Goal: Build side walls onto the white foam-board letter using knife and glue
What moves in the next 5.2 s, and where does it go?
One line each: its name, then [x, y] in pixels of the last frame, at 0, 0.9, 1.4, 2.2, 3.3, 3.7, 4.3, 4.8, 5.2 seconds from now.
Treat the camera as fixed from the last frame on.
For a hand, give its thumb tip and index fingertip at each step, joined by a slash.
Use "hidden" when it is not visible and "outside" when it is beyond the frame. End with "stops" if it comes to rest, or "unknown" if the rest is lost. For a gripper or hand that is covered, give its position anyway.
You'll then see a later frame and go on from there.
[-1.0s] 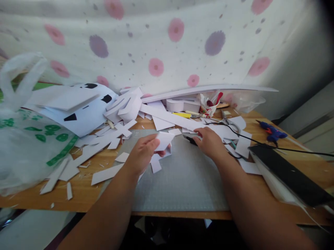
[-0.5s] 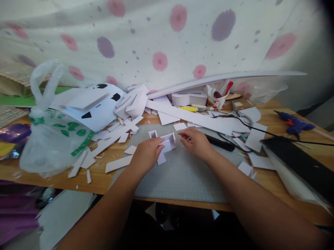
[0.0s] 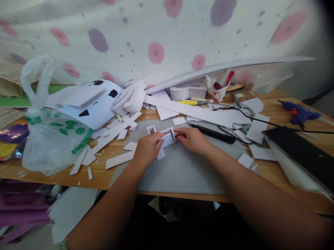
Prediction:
small white foam-board rectangle: [166, 140] [169, 139] [169, 140] [169, 140] [161, 136] [159, 135] [155, 139] stops
blue hot glue gun: [301, 113] [301, 113] [301, 113] [301, 113] [290, 109] [304, 71] [198, 124] [197, 132] [196, 134]
left hand: [162, 140]/[165, 136] [163, 140]/[167, 135] [162, 140]/[166, 135] [163, 141]/[167, 136] [157, 137]/[159, 132] [153, 135]/[157, 131] [149, 133]/[155, 132] stops
right hand: [179, 136]/[171, 132] [179, 137]/[170, 133] [178, 138]/[170, 132] [178, 138]/[170, 136] [290, 106]/[296, 105] [298, 65]/[302, 68] [189, 141]/[185, 133] [184, 143]/[186, 143] [183, 145]/[186, 146]

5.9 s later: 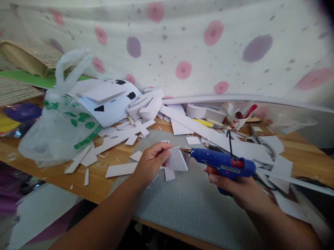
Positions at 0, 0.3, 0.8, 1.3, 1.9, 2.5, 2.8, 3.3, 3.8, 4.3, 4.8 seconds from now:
small white foam-board rectangle: [176, 159] [175, 157] [172, 154] [170, 151] [166, 148] [170, 146] [173, 149] [175, 150] [175, 150] [173, 148] [170, 145]
blue hot glue gun: [225, 166] [224, 166] [223, 166] [223, 167] [222, 167] [233, 164] [231, 164] [231, 164] [231, 164] [228, 165] [224, 167]
left hand: [169, 151]/[174, 149] [168, 151]/[172, 148] [166, 148]/[169, 145] [164, 146]/[167, 144] [162, 142]/[163, 140] [167, 146]/[166, 147] [170, 149]/[169, 148] [171, 150]/[170, 151] [171, 151]/[170, 151] [170, 150]/[170, 147] [167, 148]/[165, 148]
right hand: [208, 177]/[210, 178] [209, 178]/[211, 179] [208, 179]/[213, 182] [209, 179]/[212, 182] [208, 179]/[212, 182] [211, 172]/[213, 173] [210, 171]/[211, 173] [210, 172]/[211, 172] [209, 172]/[210, 171] [208, 174]/[210, 174] [206, 177]/[207, 176]

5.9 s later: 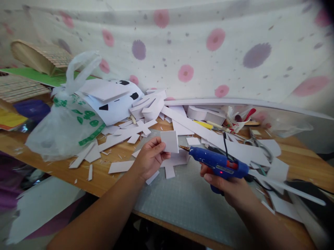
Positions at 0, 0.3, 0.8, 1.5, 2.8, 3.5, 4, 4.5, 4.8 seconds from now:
small white foam-board rectangle: [169, 141] [169, 141] [168, 140] [166, 138] [172, 146] [182, 157] stops
blue hot glue gun: [220, 165] [219, 165] [218, 165] [216, 165] [328, 166] [320, 172] stops
left hand: [167, 144]/[164, 145] [167, 144]/[165, 145] [166, 143]/[164, 143] [164, 141]/[160, 142] [167, 143]/[167, 139] [177, 155]/[179, 152] [178, 156]/[180, 154] stops
right hand: [204, 175]/[202, 174] [203, 174]/[203, 177] [203, 175]/[207, 179] [202, 175]/[205, 173] [333, 137]/[322, 141] [191, 147]/[186, 145] [189, 151]/[184, 152] stops

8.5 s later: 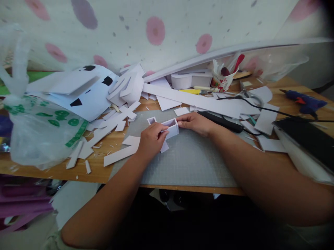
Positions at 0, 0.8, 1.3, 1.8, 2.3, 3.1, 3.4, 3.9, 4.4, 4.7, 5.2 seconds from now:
small white foam-board rectangle: [172, 131] [172, 131] [172, 132] [172, 131] [167, 134] [167, 134] [168, 133] [170, 134] [169, 134] [169, 134] [166, 135]
left hand: [166, 131]/[168, 130] [166, 131]/[168, 132] [166, 130]/[168, 133] [166, 131]/[168, 130] [157, 131]/[158, 134] [158, 131]/[157, 137] [165, 132]/[167, 128] [166, 132]/[169, 131] [166, 132]/[170, 132] [166, 132]/[169, 131] [158, 130]/[161, 129]

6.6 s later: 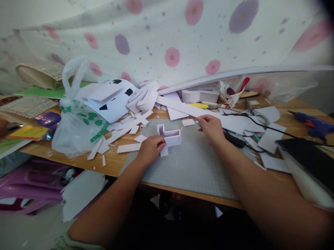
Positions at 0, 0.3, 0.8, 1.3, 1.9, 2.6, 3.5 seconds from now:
small white foam-board rectangle: [173, 141] [173, 141] [173, 141] [173, 141] [173, 141] [174, 139] [166, 126]
left hand: [164, 144]/[164, 146] [165, 143]/[165, 145] [166, 142]/[165, 144] [166, 142]/[165, 144] [165, 142]/[166, 142] [157, 138]/[165, 128] [154, 131]/[152, 123]
right hand: [196, 118]/[196, 121] [192, 122]/[191, 124] [185, 141]/[177, 135] [185, 140]/[177, 136] [184, 140]/[177, 136] [185, 135]/[180, 131] [197, 124]/[192, 121]

